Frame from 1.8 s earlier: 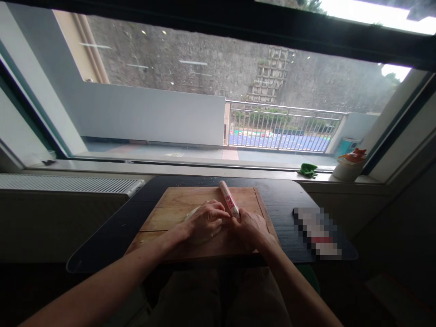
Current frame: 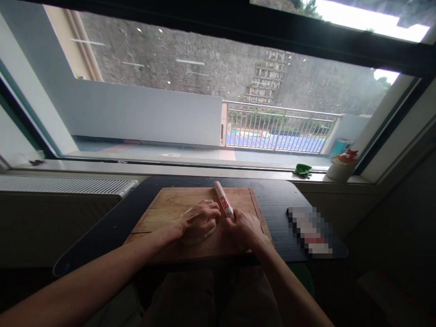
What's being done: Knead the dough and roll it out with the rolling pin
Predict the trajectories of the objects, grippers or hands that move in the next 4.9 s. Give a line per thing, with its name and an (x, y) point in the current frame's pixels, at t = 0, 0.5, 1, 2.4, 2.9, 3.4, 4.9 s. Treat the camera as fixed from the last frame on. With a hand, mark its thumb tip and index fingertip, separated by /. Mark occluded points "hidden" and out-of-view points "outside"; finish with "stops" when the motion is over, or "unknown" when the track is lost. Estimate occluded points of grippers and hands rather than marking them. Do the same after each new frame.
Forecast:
left hand: (216, 221)/(222, 223) (223, 214)/(224, 219) (214, 214)/(211, 221) unknown

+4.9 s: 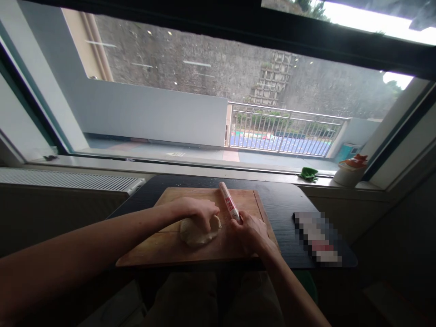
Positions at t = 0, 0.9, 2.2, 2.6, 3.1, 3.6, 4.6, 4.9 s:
wooden rolling pin with red label: (232, 209) (233, 209) (231, 210) (230, 210) (208, 212) (200, 211) (200, 207) (197, 216)
left hand: (208, 231)/(212, 223) (207, 231)/(209, 228) (213, 227)/(216, 211) (218, 230)/(218, 214) (185, 191)/(191, 189) (195, 201)/(193, 202) (199, 198)/(196, 192) (195, 208)/(196, 200)
right hand: (235, 220)/(237, 222) (235, 220)/(237, 221) (234, 221)/(237, 222) (233, 223)/(236, 223) (223, 223)/(224, 222) (220, 201)/(220, 205) unknown

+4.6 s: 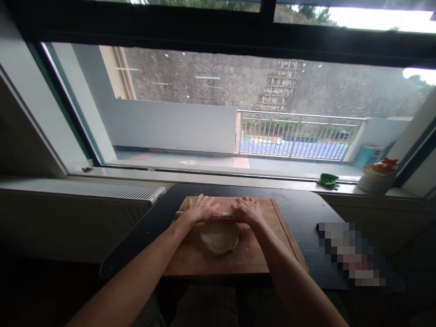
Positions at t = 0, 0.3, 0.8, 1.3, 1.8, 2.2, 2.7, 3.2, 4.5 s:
wooden rolling pin with red label: (219, 215) (218, 224) (219, 215) (220, 219) (219, 216) (220, 218) (219, 214) stops
left hand: (218, 205)/(214, 199) (215, 216)/(215, 208) (217, 203)/(213, 197) (217, 208)/(214, 202) (219, 206)/(214, 198) (218, 208)/(214, 200) (217, 202)/(213, 194) (218, 204)/(213, 197) (221, 201)/(216, 194)

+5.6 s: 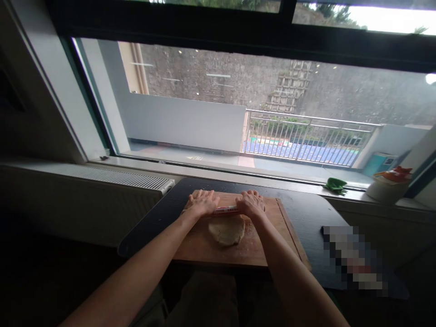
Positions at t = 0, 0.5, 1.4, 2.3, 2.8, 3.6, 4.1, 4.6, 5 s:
left hand: (218, 197)/(214, 192) (219, 208)/(216, 202) (220, 206)/(218, 198) (228, 199)/(224, 193) (233, 201)/(230, 196) (237, 201)/(232, 197) (241, 196)/(234, 192) (239, 198)/(233, 195) (238, 197)/(231, 195)
right hand: (239, 197)/(241, 197) (241, 205)/(241, 205) (238, 218)/(241, 217) (240, 217)/(240, 218) (244, 214)/(244, 211) (245, 215)/(245, 206) (254, 204)/(251, 201) (252, 208)/(249, 203) (250, 205)/(248, 204)

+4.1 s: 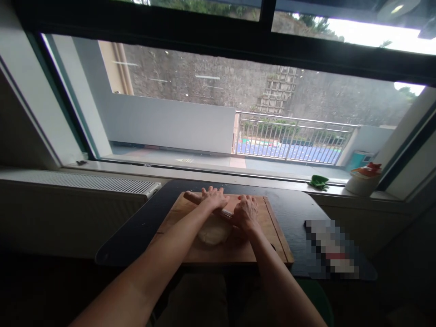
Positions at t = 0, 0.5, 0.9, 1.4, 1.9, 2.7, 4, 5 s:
wooden rolling pin with red label: (220, 211) (219, 212) (218, 213) (219, 207) (214, 214) stops
left hand: (229, 196)/(223, 192) (226, 198)/(221, 195) (226, 197)/(219, 196) (228, 193)/(223, 190) (223, 203)/(217, 199) (218, 197)/(215, 194) (212, 202)/(210, 196) (213, 200)/(208, 198)
right hand: (242, 203)/(238, 200) (239, 207)/(236, 202) (237, 204)/(236, 203) (240, 200)/(239, 199) (231, 209)/(233, 206) (231, 208)/(234, 203) (227, 205)/(228, 199) (227, 202)/(227, 201)

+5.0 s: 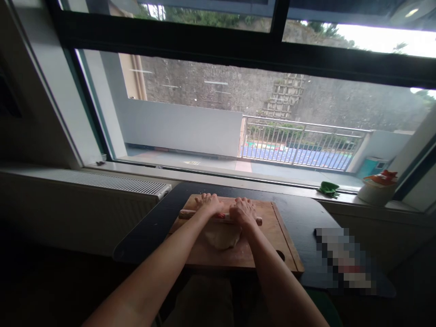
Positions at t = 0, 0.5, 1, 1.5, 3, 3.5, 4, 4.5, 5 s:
wooden rolling pin with red label: (221, 217) (220, 220) (223, 221) (253, 234) (258, 236) (260, 229) (259, 233) (260, 232) (259, 239)
left hand: (221, 203)/(216, 201) (220, 205)/(217, 203) (205, 206)/(206, 208) (234, 206)/(233, 208) (239, 212)/(240, 211) (249, 199)/(244, 202) unknown
right hand: (236, 206)/(235, 205) (235, 211)/(235, 213) (246, 217)/(248, 225) (279, 229)/(280, 240) (269, 244)/(266, 236) (270, 238)/(268, 230) (272, 249)/(267, 233) (276, 245)/(272, 234) (276, 253)/(271, 239)

